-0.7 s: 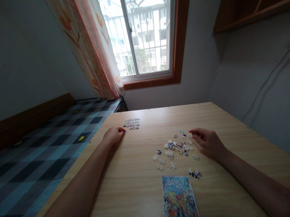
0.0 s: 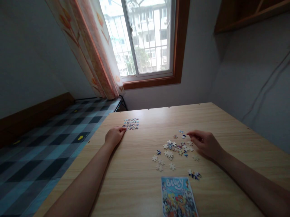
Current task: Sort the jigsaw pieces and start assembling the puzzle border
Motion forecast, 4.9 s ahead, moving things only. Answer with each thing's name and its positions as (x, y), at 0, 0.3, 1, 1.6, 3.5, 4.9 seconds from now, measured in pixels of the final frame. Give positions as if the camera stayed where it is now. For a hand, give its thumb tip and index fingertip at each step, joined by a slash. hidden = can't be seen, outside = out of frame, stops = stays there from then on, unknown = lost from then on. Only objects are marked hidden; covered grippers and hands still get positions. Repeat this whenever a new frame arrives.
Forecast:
left hand: (125, 129)/(126, 130) (125, 129)/(126, 130) (125, 128)/(125, 128) (124, 127)/(125, 127) (109, 124)/(111, 124) (118, 124)/(117, 123)
right hand: (191, 137)/(187, 137) (191, 137)/(187, 137) (193, 136)/(187, 135) (186, 146)/(184, 145) (184, 141)/(181, 143) (195, 132)/(191, 131)

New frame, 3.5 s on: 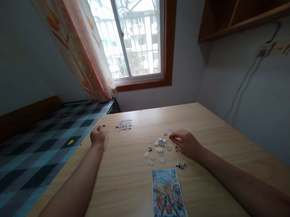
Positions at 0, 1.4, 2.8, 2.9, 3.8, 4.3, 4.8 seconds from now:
left hand: (101, 126)/(104, 126) (111, 126)/(109, 125) (113, 133)/(114, 133) stops
right hand: (172, 138)/(170, 140) (182, 129)/(178, 128) (178, 134)/(176, 134) stops

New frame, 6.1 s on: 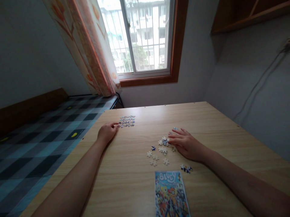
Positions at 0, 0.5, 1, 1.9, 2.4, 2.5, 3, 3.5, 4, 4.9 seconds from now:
dark blue and purple jigsaw piece: (189, 169) (189, 169) (189, 169) (190, 169) (197, 185) (195, 184) (183, 161) (172, 151) (149, 133) (115, 133)
left hand: (118, 126)/(118, 125) (117, 126)/(118, 125) (117, 126)/(118, 125) (117, 126)/(118, 124) (115, 124)/(116, 123) (116, 123)/(117, 121) (168, 153)/(174, 152) (169, 154)/(170, 153) (148, 133)/(144, 134) (117, 133)/(113, 132)
right hand: (176, 144)/(168, 143) (174, 143)/(169, 140) (178, 142)/(177, 143) (198, 167)/(196, 172) (207, 185)/(205, 186) (204, 187)/(202, 186) (187, 168)/(186, 161) (174, 152)/(173, 151) (190, 125)/(186, 121) (195, 128)/(192, 127)

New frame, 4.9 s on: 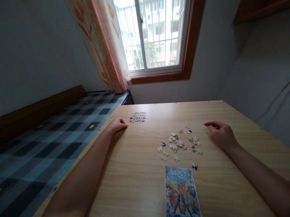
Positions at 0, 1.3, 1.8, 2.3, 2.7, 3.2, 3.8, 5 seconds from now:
left hand: (129, 127)/(125, 126) (129, 123)/(125, 125) (128, 120)/(124, 124) (126, 119)/(123, 124) (126, 120)/(123, 124) (126, 120)/(123, 124) (127, 120)/(124, 124) (127, 112)/(125, 117)
right hand: (208, 127)/(204, 125) (207, 128)/(203, 126) (204, 127)/(199, 126) (196, 141)/(191, 139) (197, 141)/(198, 142) (205, 135)/(202, 136) (199, 135)/(194, 137) (184, 143)/(177, 133)

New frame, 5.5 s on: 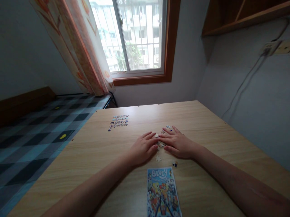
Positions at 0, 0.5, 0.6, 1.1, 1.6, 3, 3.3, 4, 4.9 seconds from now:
light multicolored jigsaw piece: hidden hidden hidden (152, 136) (128, 131) (114, 131) (111, 130) stops
left hand: (157, 146)/(161, 140) (157, 146)/(160, 140) (158, 146)/(160, 140) (155, 143)/(157, 135) (128, 131)/(130, 131) (119, 141)/(114, 134) (118, 141)/(112, 134) (119, 139)/(112, 134) (120, 138)/(112, 133)
right hand: (164, 148)/(156, 139) (165, 148)/(157, 140) (165, 148)/(158, 141) (165, 147)/(159, 142) (168, 142)/(163, 141) (176, 137)/(172, 135) stops

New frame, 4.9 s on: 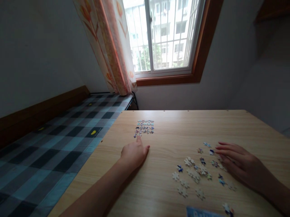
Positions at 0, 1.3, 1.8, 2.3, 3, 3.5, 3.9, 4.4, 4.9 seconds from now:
dark patterned jigsaw piece: hidden hidden hidden hidden (215, 163) (213, 185) (212, 185) (212, 185) hidden
left hand: (147, 145)/(137, 137) (174, 173)/(179, 167) (173, 169)/(177, 164) (175, 177)/(179, 170) (174, 174)/(178, 168) (174, 172)/(178, 167) (174, 172)/(178, 167) (172, 165)/(173, 162) (172, 166)/(172, 162)
right hand: (221, 158)/(215, 153) (210, 168)/(207, 168) (214, 164)/(207, 160) (212, 169)/(207, 170) (218, 164)/(216, 165) (213, 183)/(212, 187) (212, 173)/(207, 172) (217, 190)/(215, 190) (214, 186)/(218, 193)

